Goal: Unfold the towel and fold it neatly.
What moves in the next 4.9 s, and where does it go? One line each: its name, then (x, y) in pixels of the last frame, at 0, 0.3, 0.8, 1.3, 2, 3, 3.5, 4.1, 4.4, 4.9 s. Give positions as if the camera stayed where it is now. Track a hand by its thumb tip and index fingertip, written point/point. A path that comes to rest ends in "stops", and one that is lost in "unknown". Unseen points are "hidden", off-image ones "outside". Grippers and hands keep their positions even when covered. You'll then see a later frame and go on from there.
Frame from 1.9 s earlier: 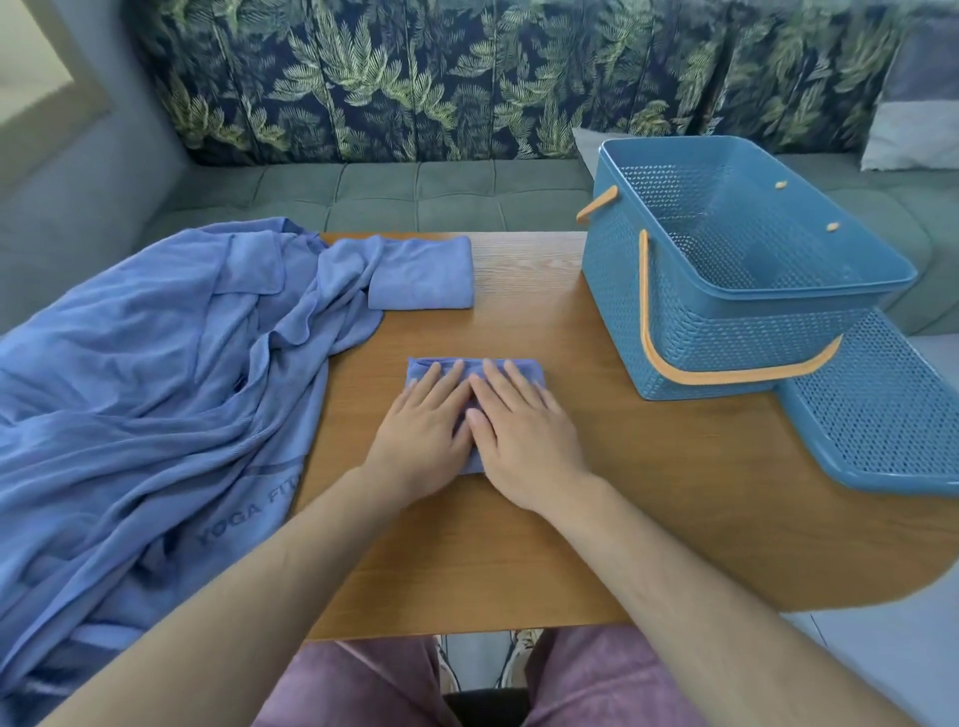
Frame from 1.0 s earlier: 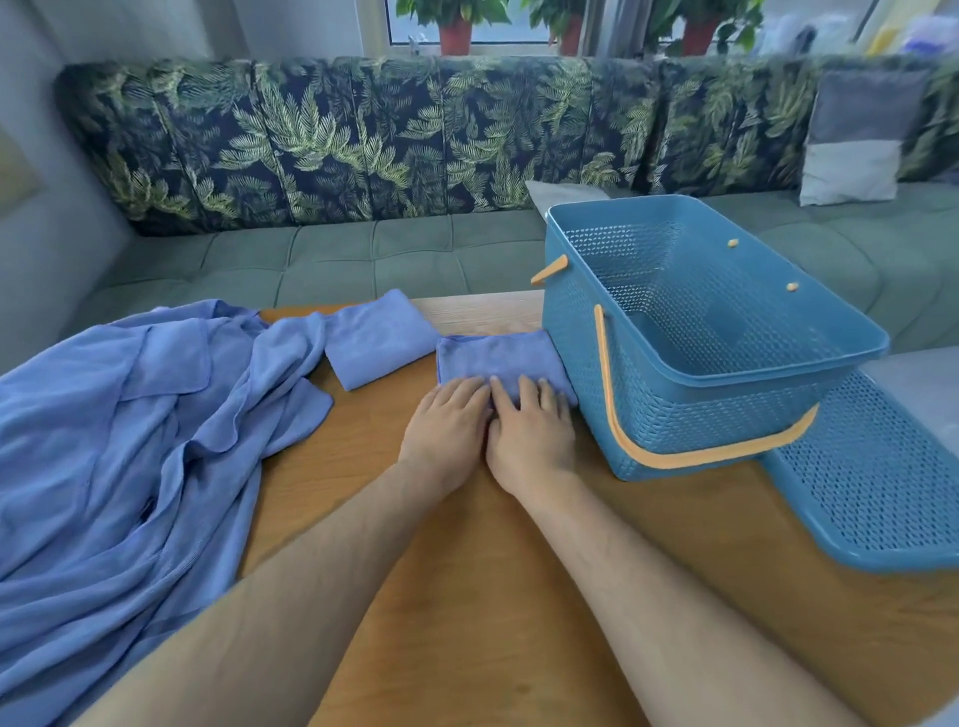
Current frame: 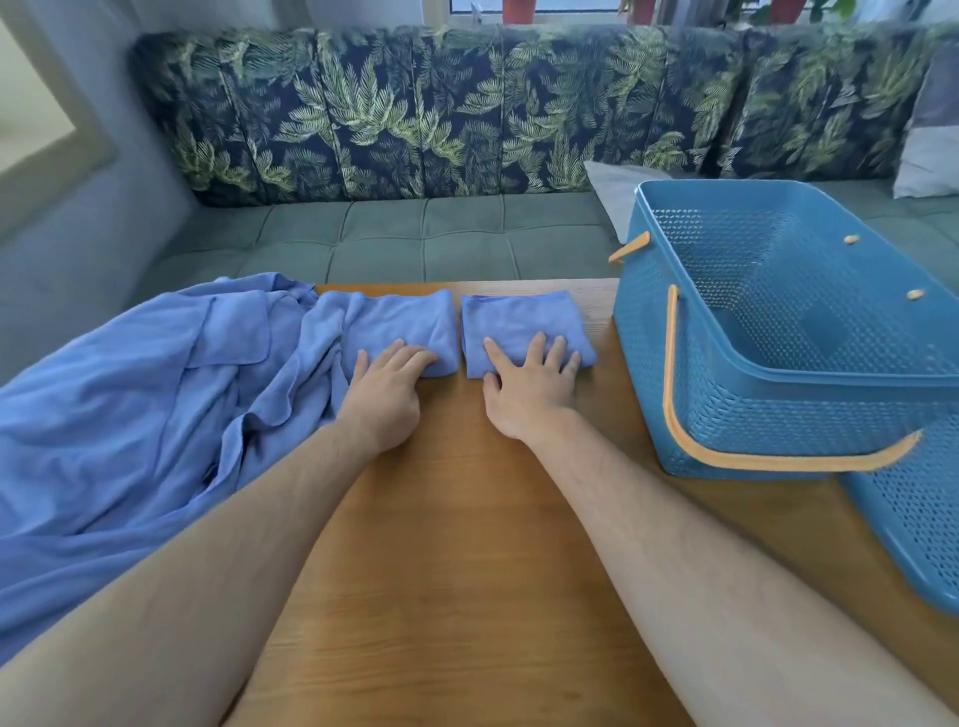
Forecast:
plain blue towel: hidden hidden (281, 403) (255, 404) (287, 395) (535, 492) (470, 438) (485, 493) (481, 500) (409, 328)
left hand: (400, 388)/(432, 359) (392, 377)/(404, 354) (246, 424)/(250, 397) (90, 412)/(79, 389) (240, 378)/(209, 332) (475, 512)/(452, 528) (381, 347)/(354, 384) (395, 521)/(380, 529) (372, 458)/(363, 475) (134, 120)/(156, 158)
right hand: (492, 372)/(494, 338) (434, 369)/(434, 332) (256, 437)/(268, 399) (227, 399)/(235, 385) (315, 337)/(319, 356) (561, 534)/(583, 561) (600, 374)/(606, 394) (592, 543)/(575, 509) (586, 537)/(593, 513) (671, 199)/(666, 163)

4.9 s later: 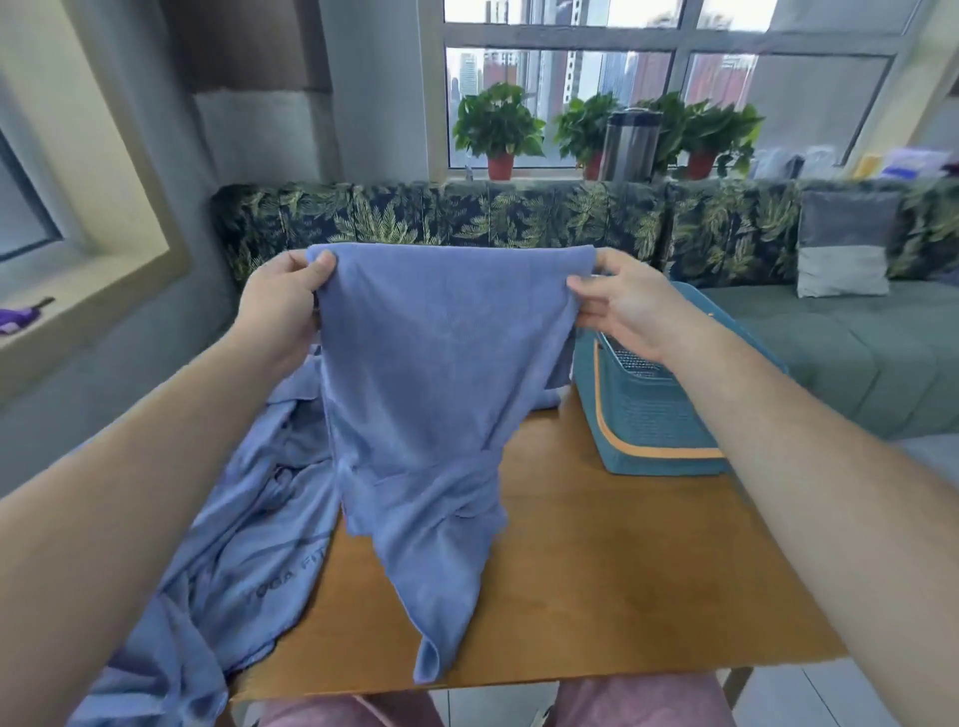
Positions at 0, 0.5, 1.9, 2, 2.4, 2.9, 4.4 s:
plain blue towel: (442, 348) (443, 378) (461, 337) (461, 404) (467, 470) (480, 505) (475, 505)
left hand: (330, 253)/(333, 268) (326, 285)/(315, 293) (343, 320)/(341, 322) (357, 410)/(353, 413) (373, 519)/(367, 521) (439, 484)/(440, 479) (409, 413)/(406, 417)
right hand: (565, 284)/(562, 269) (550, 295)/(555, 294) (573, 345)/(563, 342) (570, 439)/(560, 434) (573, 518)/(566, 518) (535, 478)/(526, 461) (542, 425)/(535, 413)

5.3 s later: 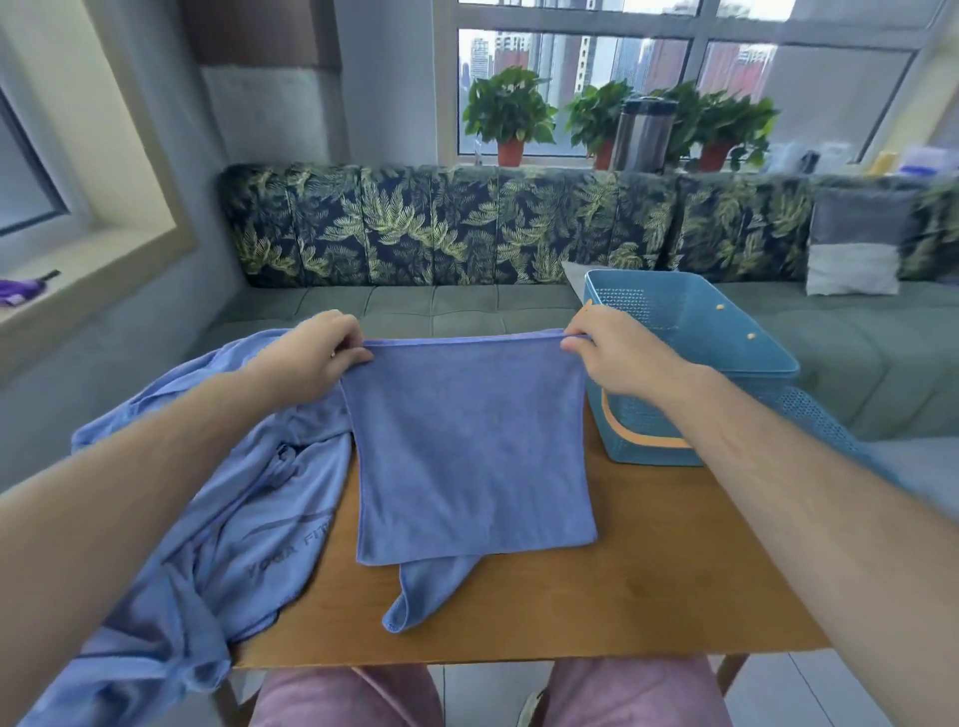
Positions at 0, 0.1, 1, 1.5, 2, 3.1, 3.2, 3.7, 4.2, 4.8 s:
plain blue towel: (472, 447) (470, 435) (458, 402) (467, 409) (473, 512) (465, 505) (465, 504) (478, 479) (489, 532) (507, 520)
left hand: (364, 356)/(352, 356) (353, 337)/(347, 335) (333, 273)/(330, 277) (335, 373)/(330, 380) (387, 453)/(374, 459) (368, 482)/(363, 484) (364, 480)/(359, 483) (364, 430)/(358, 437) (392, 484)/(384, 488) (498, 465)/(503, 470)
right hand: (567, 340)/(582, 354) (582, 326)/(580, 334) (599, 290)/(593, 293) (609, 396)/(609, 390) (583, 472)/(576, 471) (533, 444)/(531, 445) (539, 438)/(536, 437) (564, 424)/(563, 421) (596, 491)/(571, 496) (499, 521)/(536, 489)

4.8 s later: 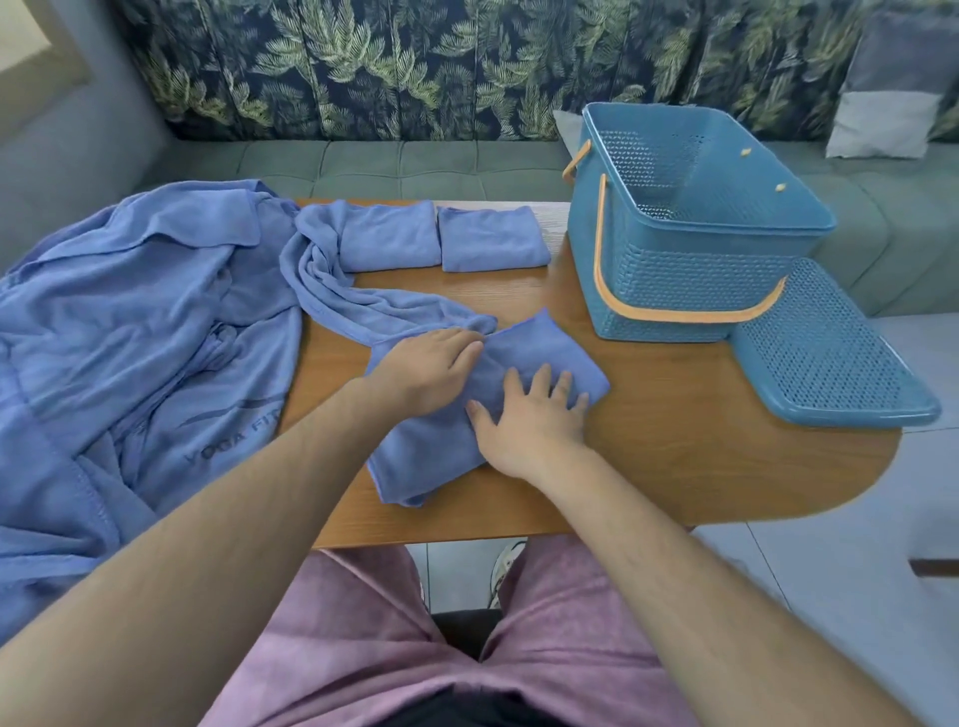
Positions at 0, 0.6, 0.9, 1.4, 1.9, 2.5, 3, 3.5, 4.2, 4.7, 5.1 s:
plain blue towel: (482, 402) (459, 385) (465, 377) (458, 383) (436, 386) (473, 370) (475, 375) (482, 403) (495, 386) (484, 351) (482, 354)
blue towel with Yoga Fitness print: (372, 309) (328, 314) (327, 310) (316, 314) (297, 320) (301, 350) stops
left hand: (472, 344)/(478, 349) (426, 340)/(433, 332) (416, 352)/(415, 341) (417, 363)/(422, 354) (381, 366)/(376, 344) (406, 365)/(429, 335) (461, 462)/(461, 438) (461, 511)/(447, 484) (459, 401)/(446, 401) (461, 309)/(447, 280) (474, 358)/(450, 324)
right hand: (473, 403)/(514, 369) (459, 385)/(473, 350) (483, 377)/(480, 340) (446, 377)/(445, 343) (458, 375)/(448, 344) (475, 365)/(457, 321) (514, 467)/(510, 446) (555, 498)/(528, 475) (574, 376)/(558, 381) (509, 331)/(503, 306) (518, 356)/(510, 328)

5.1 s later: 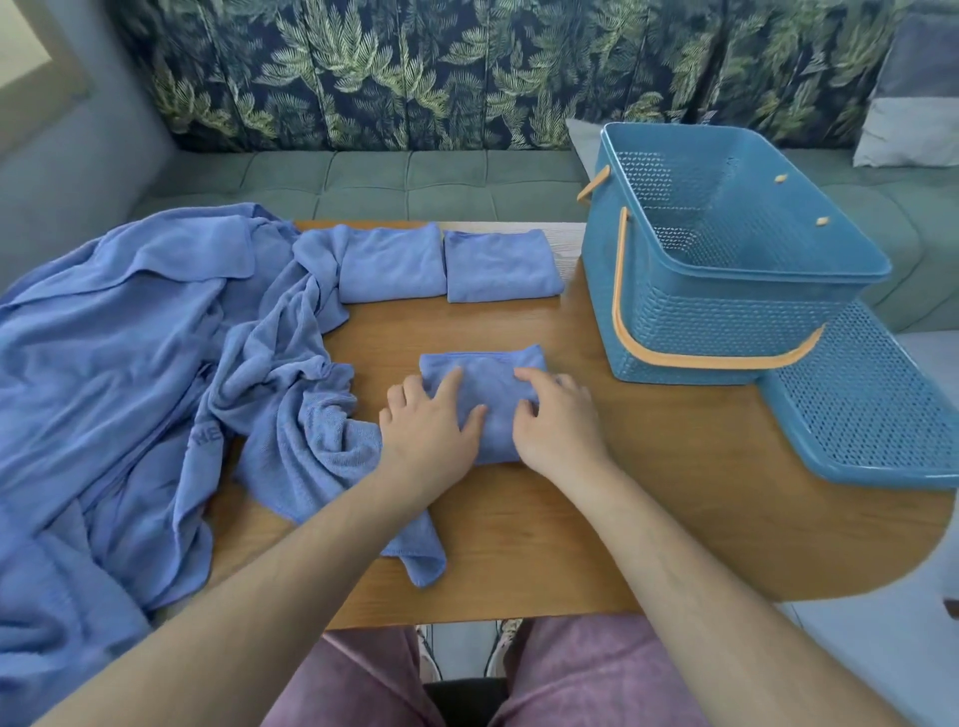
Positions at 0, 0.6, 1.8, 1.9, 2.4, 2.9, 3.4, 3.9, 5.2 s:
plain blue towel: (489, 402) (406, 250) (391, 251) stops
blue towel with Yoga Fitness print: (297, 405) (297, 405) (291, 461) (305, 485) (377, 492) (404, 488) (373, 334) (327, 197) (436, 422)
left hand: (479, 405)/(454, 365) (368, 251)/(374, 218) (313, 381)/(328, 375) (334, 396)/(346, 386) (410, 406)/(393, 431) (372, 352)/(360, 362) (204, 147)/(164, 174) outside (328, 443)/(329, 440)
right hand: (528, 403)/(519, 370) (442, 244)/(436, 206) (329, 388)/(347, 400) (356, 400)/(373, 413) (452, 403)/(455, 393) (517, 357)/(526, 353) (593, 138)/(584, 134) outside (587, 457)/(576, 457)

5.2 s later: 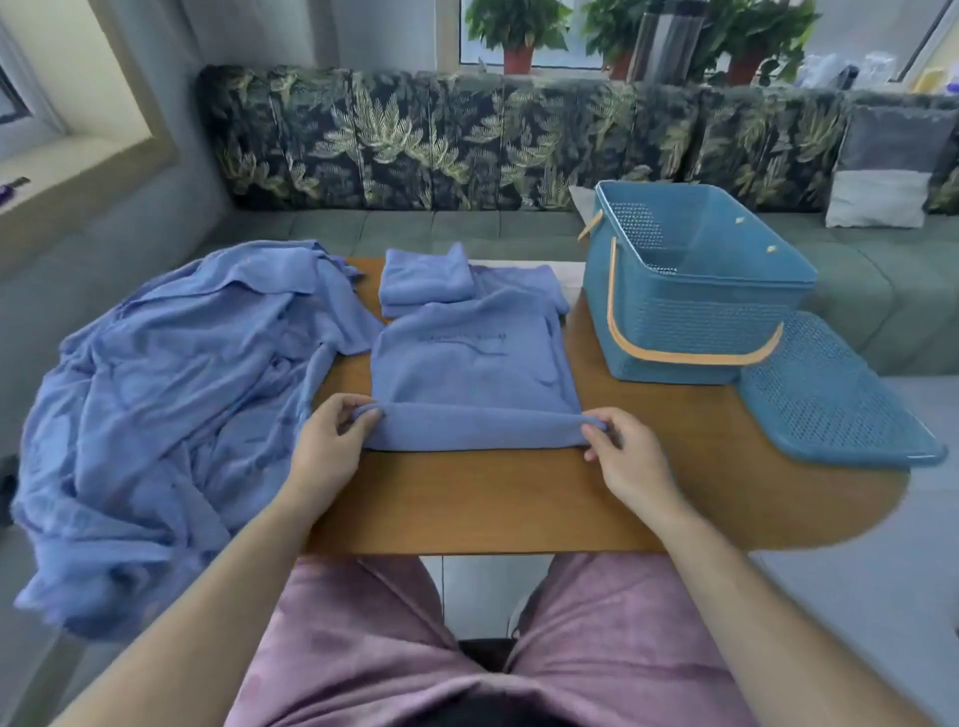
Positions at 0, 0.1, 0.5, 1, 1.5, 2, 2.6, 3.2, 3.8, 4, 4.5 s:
blue towel with Yoga Fitness print: (472, 375) (473, 379) (479, 398) (474, 406) (475, 447) (478, 482) (478, 487) (475, 485) (475, 485) (475, 486) (475, 478)
left hand: (379, 410)/(379, 408) (380, 415)/(379, 416) (377, 421)/(382, 458) (476, 442)/(456, 400) (465, 432)/(449, 394) (448, 385)/(440, 372) (410, 386)/(404, 385) (407, 369)/(395, 374) (401, 374)/(400, 364) (398, 376)/(399, 375) (391, 368)/(389, 366)
right hand: (589, 430)/(579, 427) (593, 435)/(581, 432) (590, 435)/(588, 467) (495, 429)/(508, 391) (498, 432)/(508, 396) (523, 387)/(512, 370) (554, 381)/(561, 385) (561, 369)/(567, 375) (572, 378)/(576, 381) (568, 378)/(564, 378) (572, 372)/(567, 368)

